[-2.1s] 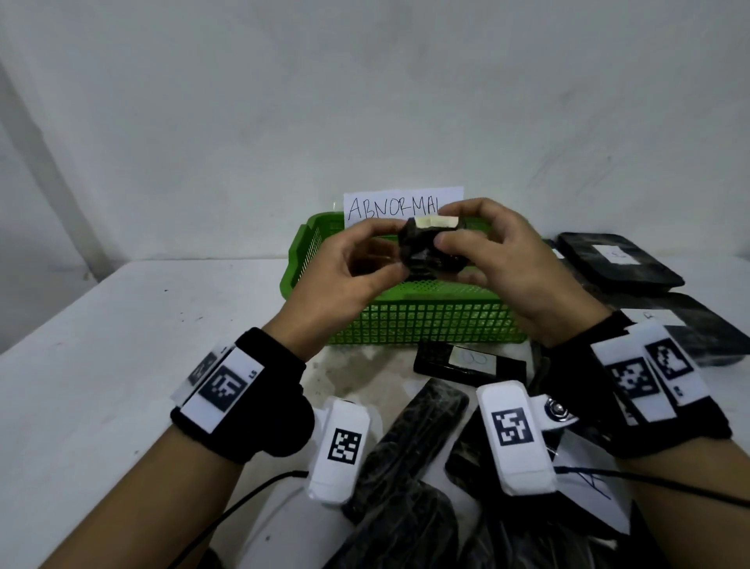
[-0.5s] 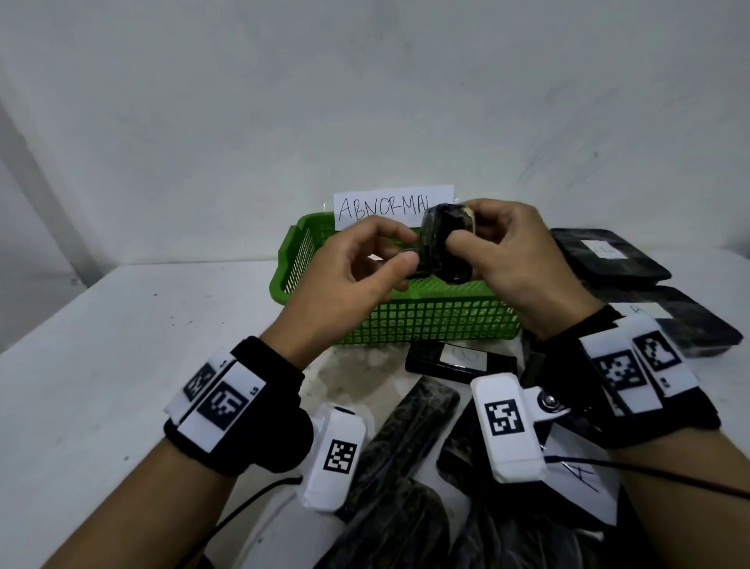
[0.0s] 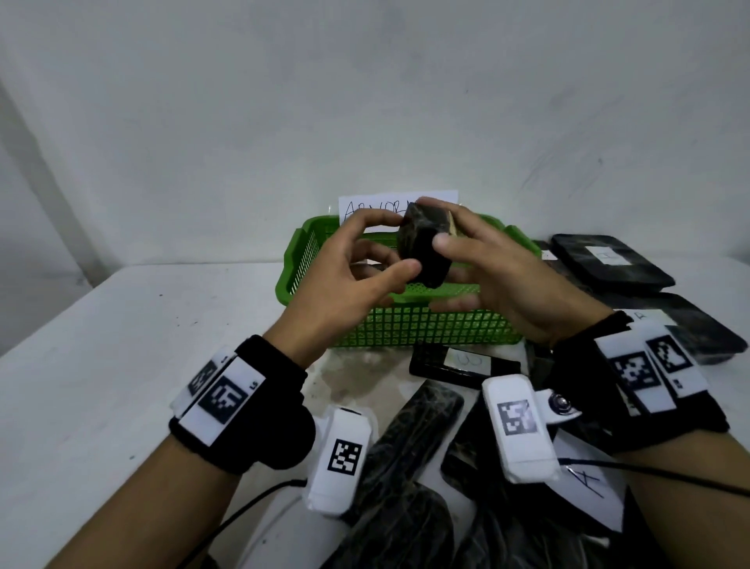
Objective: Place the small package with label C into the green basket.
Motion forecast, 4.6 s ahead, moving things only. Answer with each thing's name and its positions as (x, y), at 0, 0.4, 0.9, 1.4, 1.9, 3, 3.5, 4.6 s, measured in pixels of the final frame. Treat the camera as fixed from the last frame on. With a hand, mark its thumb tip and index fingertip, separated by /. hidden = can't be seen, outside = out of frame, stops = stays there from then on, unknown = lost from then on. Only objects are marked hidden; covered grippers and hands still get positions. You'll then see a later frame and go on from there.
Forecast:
small black package with label C: (427, 244) (442, 257) (430, 250) (455, 251) (440, 247) (454, 249) (430, 261) (454, 237)
left hand: (416, 262)/(405, 219) (422, 270)/(420, 235) (409, 270)/(404, 250) (434, 271)/(428, 271) (409, 282)/(401, 241) (436, 270)/(417, 232) (420, 288)/(419, 238) (385, 229)/(392, 207)
right hand: (431, 239)/(414, 206) (444, 241)/(438, 225) (434, 211)/(439, 174) (443, 244)/(452, 197) (444, 235)/(418, 232) (455, 237)/(464, 207) (435, 256)/(422, 228) (438, 228)/(453, 196)

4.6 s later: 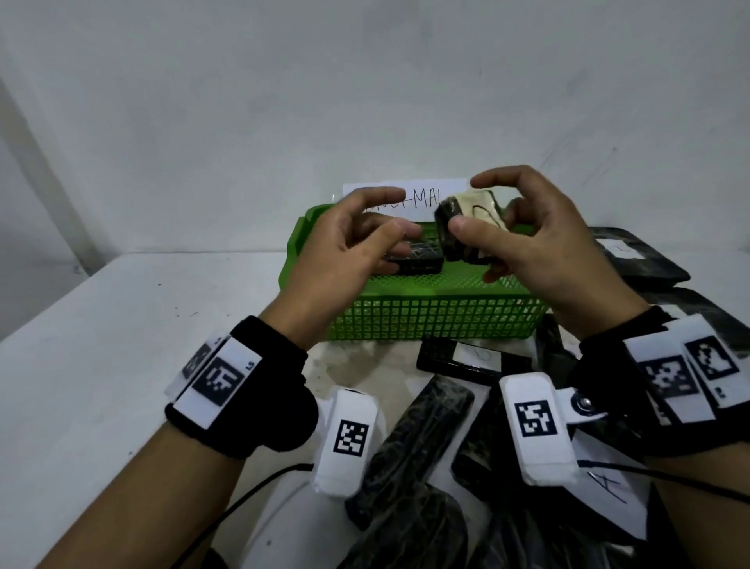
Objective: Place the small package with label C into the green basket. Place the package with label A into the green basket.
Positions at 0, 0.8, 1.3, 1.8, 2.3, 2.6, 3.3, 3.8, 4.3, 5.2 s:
small black package with label C: (470, 226) (465, 218) (452, 247) stops
slim black package with blue A label: hidden hidden hidden hidden outside outside (114, 437) (401, 158) (462, 203) (453, 214)
left hand: (396, 218)/(404, 194) (411, 170)/(417, 181) (410, 228)/(408, 245) (408, 156)/(409, 174) (313, 336)/(319, 319) outside/(242, 504) (142, 399)/(119, 372) (362, 177)/(364, 172) (433, 205)/(432, 202) (402, 197)/(413, 214)
right hand: (454, 217)/(469, 183) (445, 218)/(467, 197) (446, 249)/(454, 250) (454, 177)/(452, 180) (348, 385)/(339, 354) outside/(275, 543) (213, 408)/(233, 377) (434, 170)/(433, 179) (466, 204)/(462, 206) (453, 204)/(456, 216)

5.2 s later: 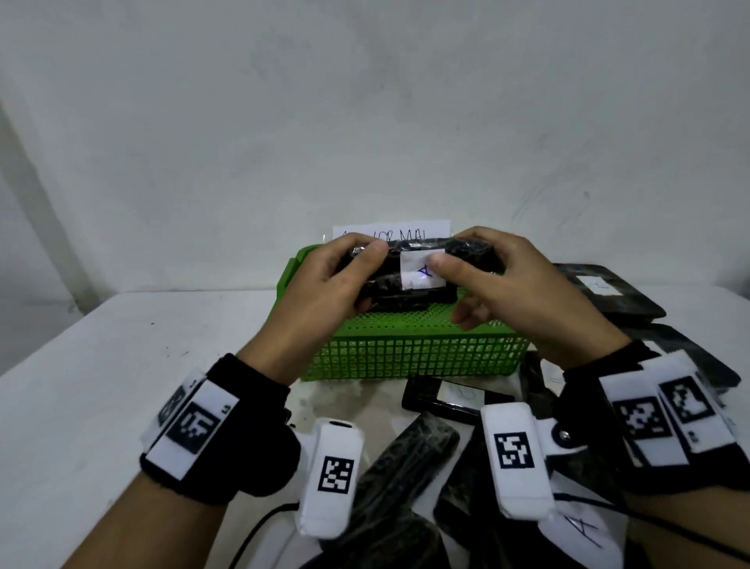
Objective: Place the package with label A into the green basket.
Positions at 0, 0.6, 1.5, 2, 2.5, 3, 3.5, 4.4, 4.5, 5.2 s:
slim black package with blue A label: (423, 267) (419, 282) (429, 284) (427, 276) (430, 278) (433, 274) (429, 272) (433, 291) (431, 295) (415, 287)
left hand: (381, 247)/(392, 262) (405, 278)/(394, 263) (409, 279)/(395, 263) (409, 274)/(404, 269) (417, 300)/(401, 264) (405, 282)/(412, 267) (404, 265)/(419, 276) (425, 320)/(424, 265) (425, 321)/(421, 267) (405, 264)/(422, 280)
right hand: (427, 254)/(433, 263) (428, 282)/(432, 260) (436, 293)/(442, 248) (430, 276)/(443, 244) (438, 287)/(451, 251) (443, 289)/(454, 226) (454, 245)/(452, 230) (434, 280)/(446, 234) (430, 283)/(444, 235) (434, 285)/(419, 252)

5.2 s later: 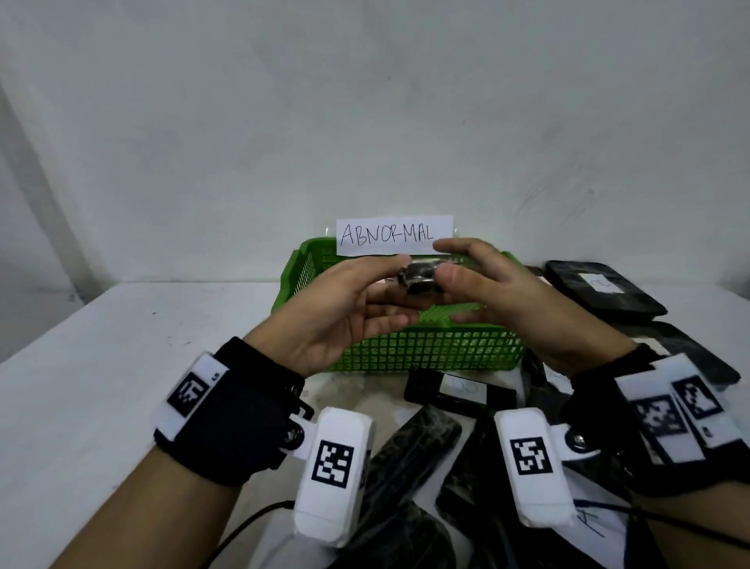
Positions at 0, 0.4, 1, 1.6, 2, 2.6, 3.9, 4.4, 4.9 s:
slim black package with blue A label: (423, 276) (430, 281) (432, 265) (439, 246) (453, 262) (434, 256) (426, 281) (443, 273) (438, 257)
left hand: (411, 255)/(427, 271) (416, 258)/(428, 271) (413, 266)/(413, 256) (430, 284)/(424, 241) (445, 308)/(440, 258) (428, 307)/(424, 253) (421, 277)/(413, 243) (443, 299)/(431, 240) (439, 296)/(441, 219)
right hand: (442, 274)/(425, 243) (423, 266)/(435, 270) (429, 294)/(434, 228) (446, 262)/(434, 238) (447, 268)/(446, 258) (464, 221)/(425, 234) (426, 267)/(434, 208) (440, 267)/(433, 249) (457, 216)/(414, 234)

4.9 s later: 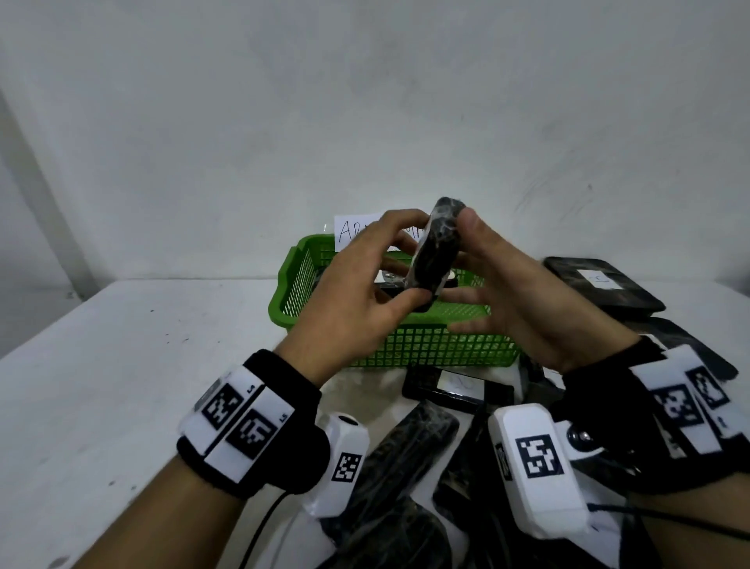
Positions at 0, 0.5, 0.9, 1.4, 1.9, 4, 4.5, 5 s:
slim black package with blue A label: (435, 252) (430, 252) (415, 242) (424, 273) (425, 277) hidden hidden (470, 307)
left hand: (436, 292)/(438, 215) (419, 274)/(422, 222) (399, 250)/(399, 221) (389, 258)/(403, 247) (358, 241)/(371, 229) unknown
right hand: (453, 211)/(411, 230) (437, 259)/(438, 240) (430, 267)/(419, 254) (423, 274)/(422, 241) (428, 275)/(432, 247) unknown

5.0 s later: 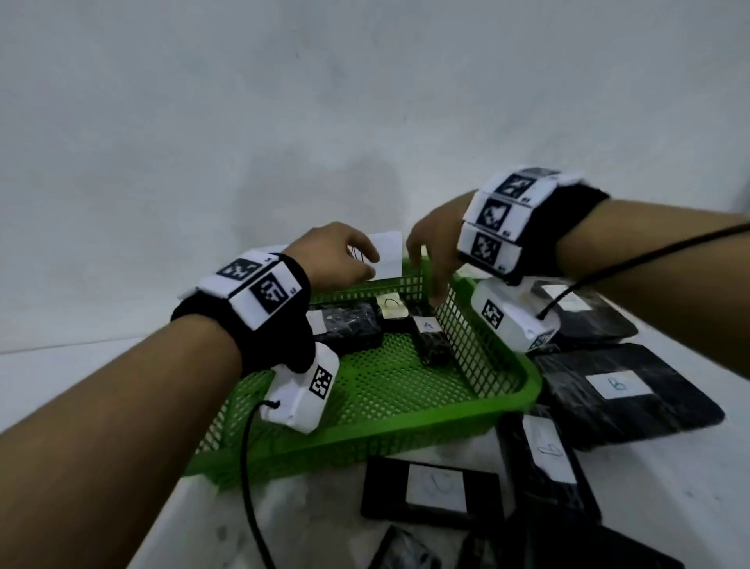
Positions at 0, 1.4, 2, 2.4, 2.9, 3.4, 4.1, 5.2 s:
wide black package with red A label: hidden (303, 490) (404, 353) (404, 371) (394, 378) (383, 376) (391, 386) (383, 383)
left hand: (379, 269)/(385, 262) (249, 544)/(242, 437) (358, 356)/(351, 317) (380, 412)/(351, 350) (372, 389)/(346, 358) (360, 393)/(325, 352) (350, 366)/(352, 350) (357, 384)/(348, 348)
right hand: (435, 294)/(433, 262) (294, 483)/(296, 392) (428, 379)/(408, 309) (401, 396)/(400, 336) (385, 395)/(395, 330) (418, 405)/(393, 318) (379, 411)/(403, 318) (391, 406)/(401, 319)

